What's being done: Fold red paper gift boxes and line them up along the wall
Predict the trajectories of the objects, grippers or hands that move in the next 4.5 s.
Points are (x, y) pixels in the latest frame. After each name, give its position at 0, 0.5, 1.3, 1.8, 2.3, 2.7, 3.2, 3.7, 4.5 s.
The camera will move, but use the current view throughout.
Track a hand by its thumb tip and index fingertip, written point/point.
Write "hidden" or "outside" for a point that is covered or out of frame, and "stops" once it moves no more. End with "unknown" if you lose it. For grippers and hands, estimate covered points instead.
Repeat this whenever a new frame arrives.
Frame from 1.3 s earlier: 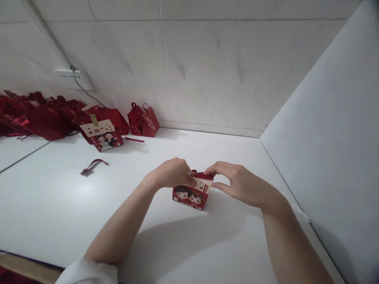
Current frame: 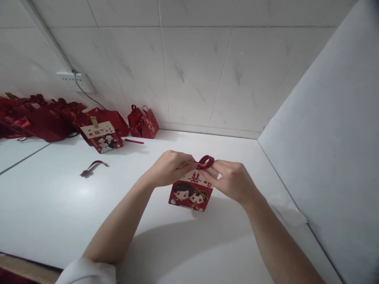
red paper gift box with cartoon couple: (191, 189) (200, 185) (196, 188) stops
left hand: (196, 165)/(195, 170) (191, 176)/(197, 177) (190, 173)/(195, 175) (199, 175)/(197, 173) (199, 173)/(197, 178) (198, 175)/(191, 183) (197, 177)/(190, 183) (195, 181)/(186, 184) (196, 174)/(199, 176)
right hand: (205, 171)/(214, 178) (207, 174)/(203, 174) (201, 176)/(195, 162) (206, 173)/(200, 169) (207, 173)/(201, 170) (219, 177)/(215, 178) (219, 179)/(216, 180) (221, 179)/(220, 176) (205, 178)/(204, 176)

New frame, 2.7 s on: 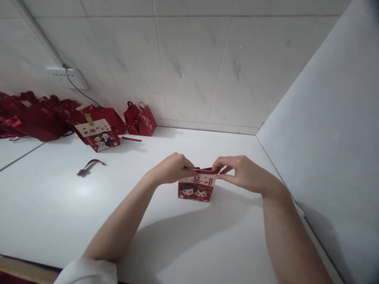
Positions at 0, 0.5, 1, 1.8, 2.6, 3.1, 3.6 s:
left hand: (197, 172)/(190, 180) (196, 174)/(189, 181) (194, 178)/(184, 182) (195, 171)/(197, 173) (194, 170)/(195, 175) stops
right hand: (218, 174)/(214, 175) (218, 176)/(215, 177) (220, 176)/(219, 172) (203, 175)/(202, 173) (201, 173)/(202, 173) (206, 171)/(201, 171) (204, 173)/(200, 171)

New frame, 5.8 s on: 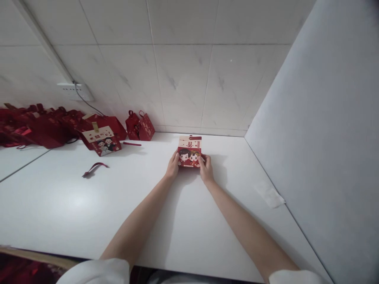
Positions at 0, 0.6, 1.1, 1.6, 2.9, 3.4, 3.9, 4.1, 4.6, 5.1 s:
red paper gift box with cartoon couple: (189, 153) (190, 161) (191, 161) (189, 163) (192, 153) (193, 157) (191, 158) (192, 158) (181, 148) (185, 155)
left hand: (179, 153)/(182, 150) (179, 160)/(183, 161) (180, 160)/(185, 161) (178, 159)/(181, 162) (182, 159)/(183, 153) (186, 163)/(187, 154) (185, 163)/(188, 154) (186, 164)/(188, 153) (171, 155)/(184, 153) (171, 155)/(183, 155)
right hand: (200, 158)/(200, 155) (202, 165)/(199, 164) (205, 166)/(201, 162) (201, 165)/(198, 163) (195, 168)/(200, 153) (192, 167)/(198, 152) (195, 165)/(196, 152) (195, 165)/(196, 152) (198, 164)/(200, 152) (198, 164)/(193, 155)

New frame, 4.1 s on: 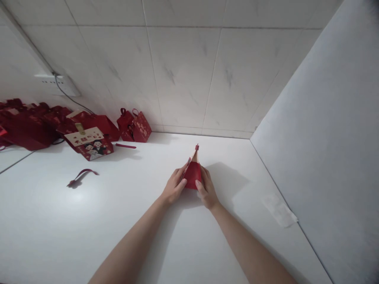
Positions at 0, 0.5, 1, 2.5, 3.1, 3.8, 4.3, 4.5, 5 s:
red paper gift box with cartoon couple: (193, 170) (180, 157) (186, 166) (183, 172) (185, 168) (191, 169) stops
left hand: (187, 178)/(188, 163) (168, 167)/(184, 163) (169, 166)/(182, 164) (171, 167)/(166, 154) (173, 166)/(175, 156) (184, 175)/(187, 170) (180, 169)/(184, 168) (183, 172)/(185, 169) (184, 173)/(186, 169)
right hand: (197, 180)/(198, 164) (200, 180)/(203, 162) (201, 180)/(195, 167) (191, 184)/(191, 171) (188, 189)/(193, 167) (200, 176)/(195, 172) (197, 178)/(196, 166) (198, 177)/(195, 168) (198, 176)/(194, 170)

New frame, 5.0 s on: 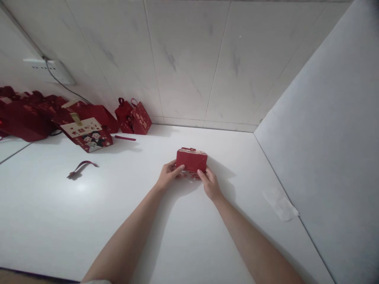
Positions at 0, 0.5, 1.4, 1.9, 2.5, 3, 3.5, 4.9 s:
red paper gift box with cartoon couple: (191, 162) (193, 160) (189, 160) (188, 160) (191, 160) (171, 149) (189, 163) (187, 164)
left hand: (185, 166)/(186, 162) (180, 161)/(186, 160) (186, 172)/(180, 151) (188, 175)/(179, 150) (190, 181)/(184, 153) (157, 156)/(170, 150) (181, 169)/(181, 152) (171, 159)/(191, 159)
right hand: (199, 170)/(195, 163) (200, 169)/(198, 161) (200, 172)/(202, 177) (199, 172)/(202, 180) (198, 176)/(196, 180) (204, 169)/(199, 181) (199, 174)/(204, 157) (191, 179)/(209, 158)

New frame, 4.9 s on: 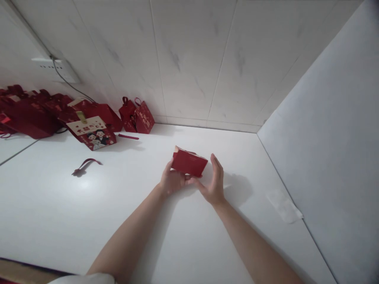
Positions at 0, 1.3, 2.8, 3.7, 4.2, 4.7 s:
red paper gift box with cartoon couple: (189, 163) (195, 164) (189, 164) (189, 170) (181, 175) hidden
left hand: (174, 158)/(193, 158) (196, 178)/(191, 154) (182, 167)/(180, 150) (174, 158)/(172, 149) (178, 167)/(177, 148) unknown
right hand: (193, 178)/(212, 157) (192, 179)/(202, 160) (209, 166)/(209, 157) (210, 168)/(201, 165) (211, 167)/(203, 167) (209, 171)/(202, 172)

